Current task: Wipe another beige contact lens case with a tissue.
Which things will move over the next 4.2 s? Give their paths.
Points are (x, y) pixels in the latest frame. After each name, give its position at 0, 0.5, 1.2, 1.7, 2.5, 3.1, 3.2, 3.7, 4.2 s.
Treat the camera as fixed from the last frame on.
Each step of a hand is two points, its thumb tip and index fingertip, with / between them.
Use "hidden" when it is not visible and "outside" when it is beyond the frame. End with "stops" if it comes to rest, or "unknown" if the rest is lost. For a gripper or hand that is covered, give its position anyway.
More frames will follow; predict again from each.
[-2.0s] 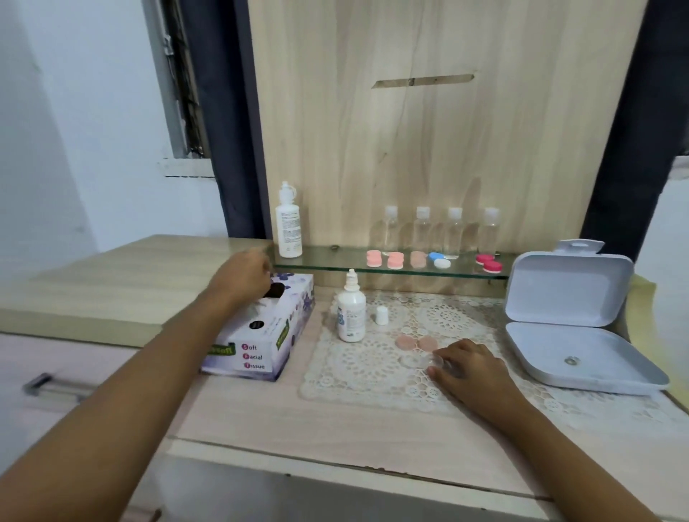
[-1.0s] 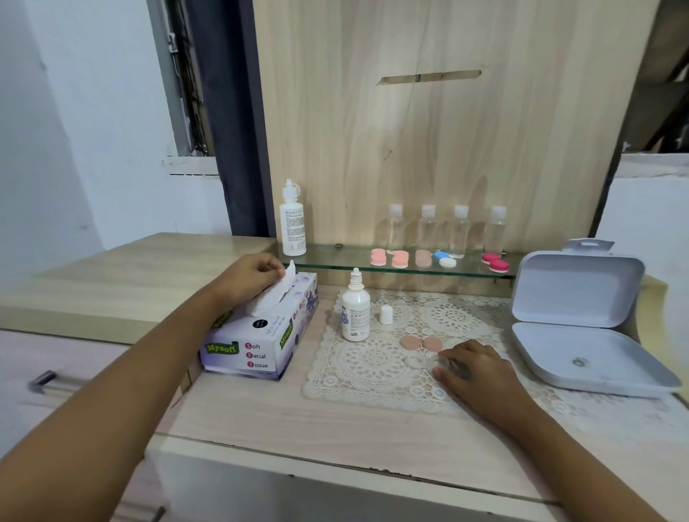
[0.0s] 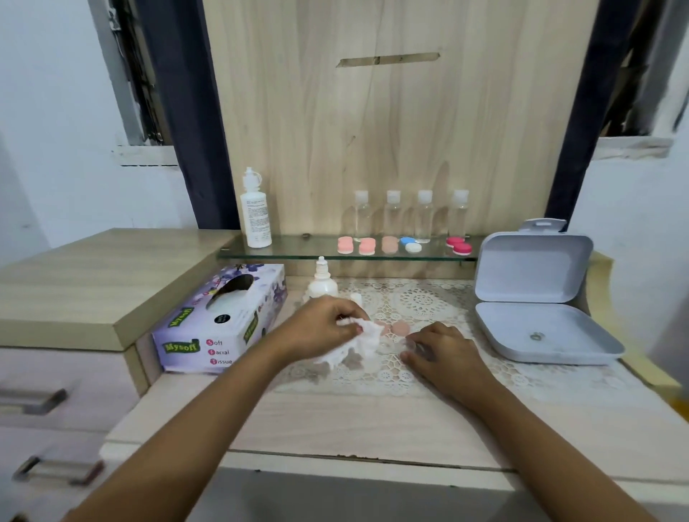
white tissue: (356, 341) (385, 340) (388, 343) (392, 342) (392, 341) (383, 324) (375, 328) (392, 339) (410, 350)
left hand: (362, 324)/(371, 319) (381, 333)/(377, 326) (386, 350)/(385, 351) (385, 349)/(384, 347) (388, 350)/(377, 360) (382, 327)/(382, 328) (380, 318)/(380, 320) (385, 316)/(392, 312) (386, 342)/(385, 332)
right hand: (401, 349)/(402, 338) (401, 348)/(401, 337) (399, 349)/(400, 339) (400, 348)/(401, 340) (401, 348)/(400, 337) (399, 347)/(403, 335) (402, 339)/(402, 323) (403, 327)/(409, 329) (415, 341)/(403, 334)

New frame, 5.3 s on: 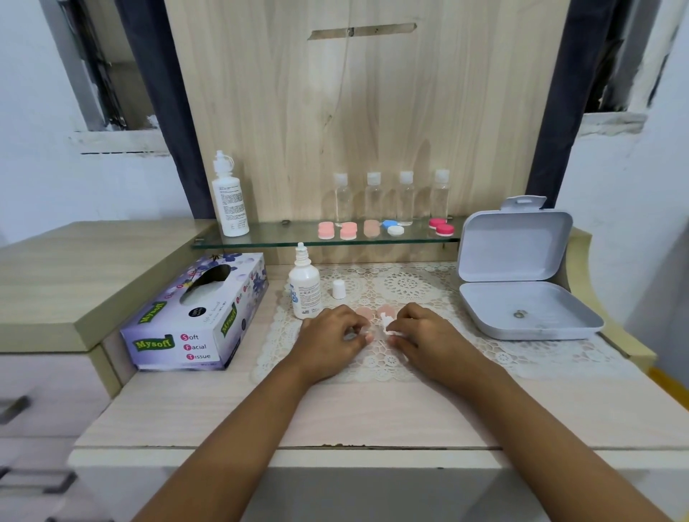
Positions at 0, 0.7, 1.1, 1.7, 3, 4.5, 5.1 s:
white tissue: (388, 324) (387, 324) (389, 327) (405, 319) (392, 323) (371, 323) (396, 327)
clear contact lens case base: (375, 332) (375, 332) (375, 332) (374, 325) (369, 323) (362, 326) (375, 316)
left hand: (372, 330)/(370, 322) (371, 329)/(370, 320) (372, 328)/(370, 319) (367, 311)/(358, 335) (377, 334)/(380, 312) (381, 336)/(384, 319) (377, 327)/(377, 301)
right hand: (388, 335)/(384, 330) (387, 336)/(384, 332) (388, 333)/(388, 322) (390, 311)/(392, 306) (389, 319)/(399, 318) (385, 324)/(371, 325) (413, 314)/(396, 309)

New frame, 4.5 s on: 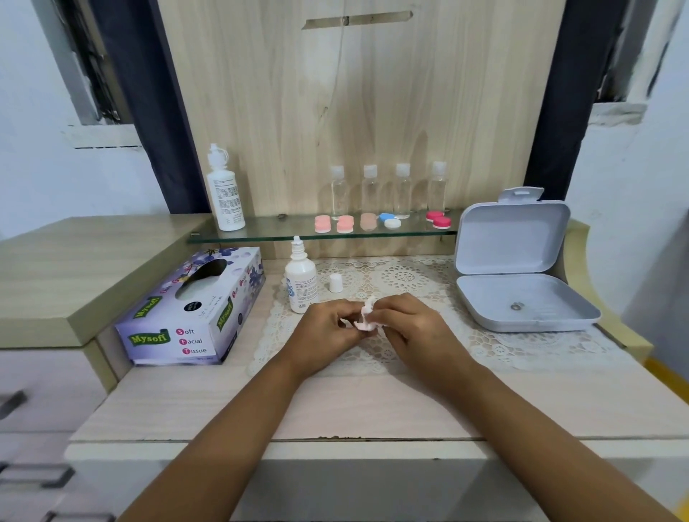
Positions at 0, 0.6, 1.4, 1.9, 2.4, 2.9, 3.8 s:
white tissue: (367, 316) (393, 320) (392, 330) (395, 334) (401, 332) (339, 335) outside
clear contact lens case base: (358, 320) (371, 309) (364, 315) (365, 323) stops
left hand: (377, 330)/(381, 312) (373, 320)/(373, 294) (366, 318)/(361, 293) (364, 329)/(359, 299) (364, 333)/(346, 330) (291, 371)/(287, 338) outside
right hand: (382, 317)/(368, 319) (410, 307)/(393, 302) (394, 311)/(385, 304) (399, 321)/(401, 328) (414, 323)/(408, 325) (349, 327)/(345, 315) outside

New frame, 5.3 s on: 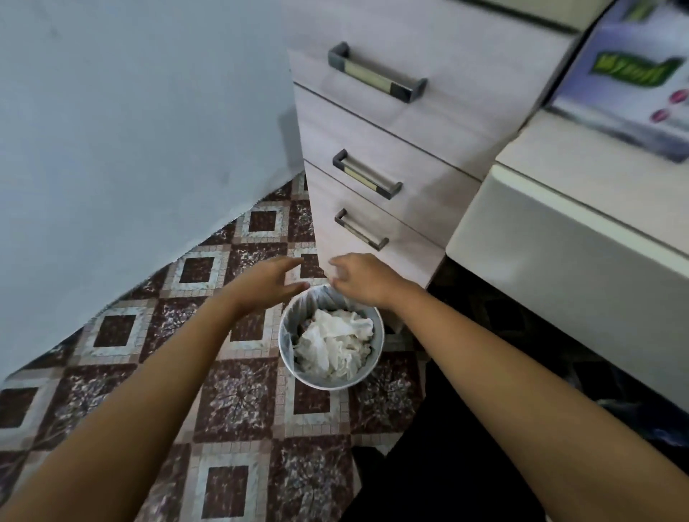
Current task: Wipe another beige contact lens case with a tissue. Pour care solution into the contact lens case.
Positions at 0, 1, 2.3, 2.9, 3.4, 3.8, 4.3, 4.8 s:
left hand: (309, 285)/(305, 260) outside outside outside outside outside outside outside
right hand: (330, 277)/(331, 262) outside outside outside outside outside outside outside

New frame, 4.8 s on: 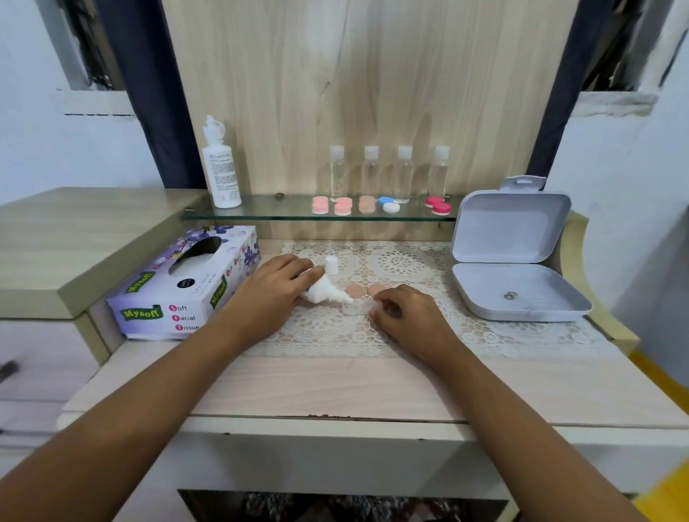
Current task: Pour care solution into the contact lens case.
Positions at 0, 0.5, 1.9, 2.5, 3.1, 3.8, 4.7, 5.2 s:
small white care solution bottle: (315, 286) (317, 285) (333, 284) (334, 284) (334, 283) (323, 275) (299, 260) (299, 260)
left hand: (304, 303)/(315, 272) (296, 297)/(318, 269) (312, 293)/(332, 268) (315, 295)/(334, 268) (314, 294)/(333, 268) (323, 292)/(322, 255) (319, 252)/(277, 223) (362, 281)/(354, 270)

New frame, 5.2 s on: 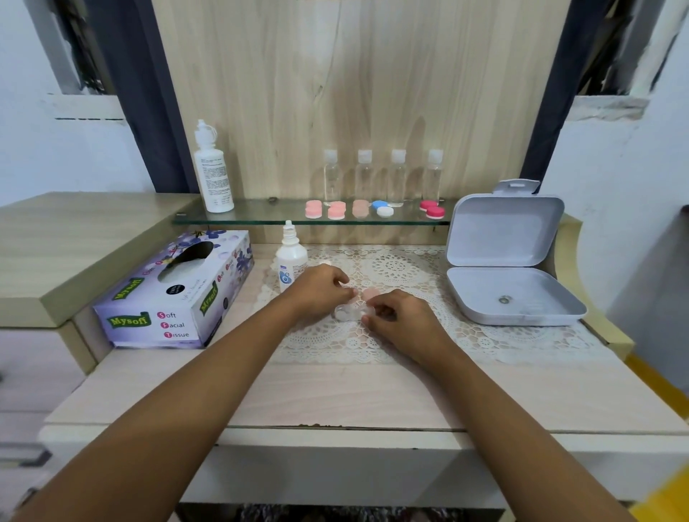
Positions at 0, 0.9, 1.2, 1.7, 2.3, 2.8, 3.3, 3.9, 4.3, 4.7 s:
beige lens case cap: (350, 292) (343, 307) stops
beige lens case cap: (370, 294) (370, 294) (370, 294) (370, 294) (370, 294) (370, 294) (370, 294) (376, 293) (366, 309) (366, 310)
left hand: (356, 286)/(348, 275) (350, 305)/(355, 297) (339, 316)/(357, 301) (346, 314)/(354, 293) (355, 313)/(344, 299) (348, 311)/(352, 303) (348, 312)/(352, 302) stops
right hand: (363, 311)/(366, 299) (362, 314)/(365, 304) (362, 314)/(365, 302) (363, 313)/(366, 300) (363, 312)/(365, 300) (363, 312)/(364, 302) (386, 284)/(382, 271) (375, 289)/(371, 279) (365, 310)/(361, 298) (369, 315)/(360, 301)

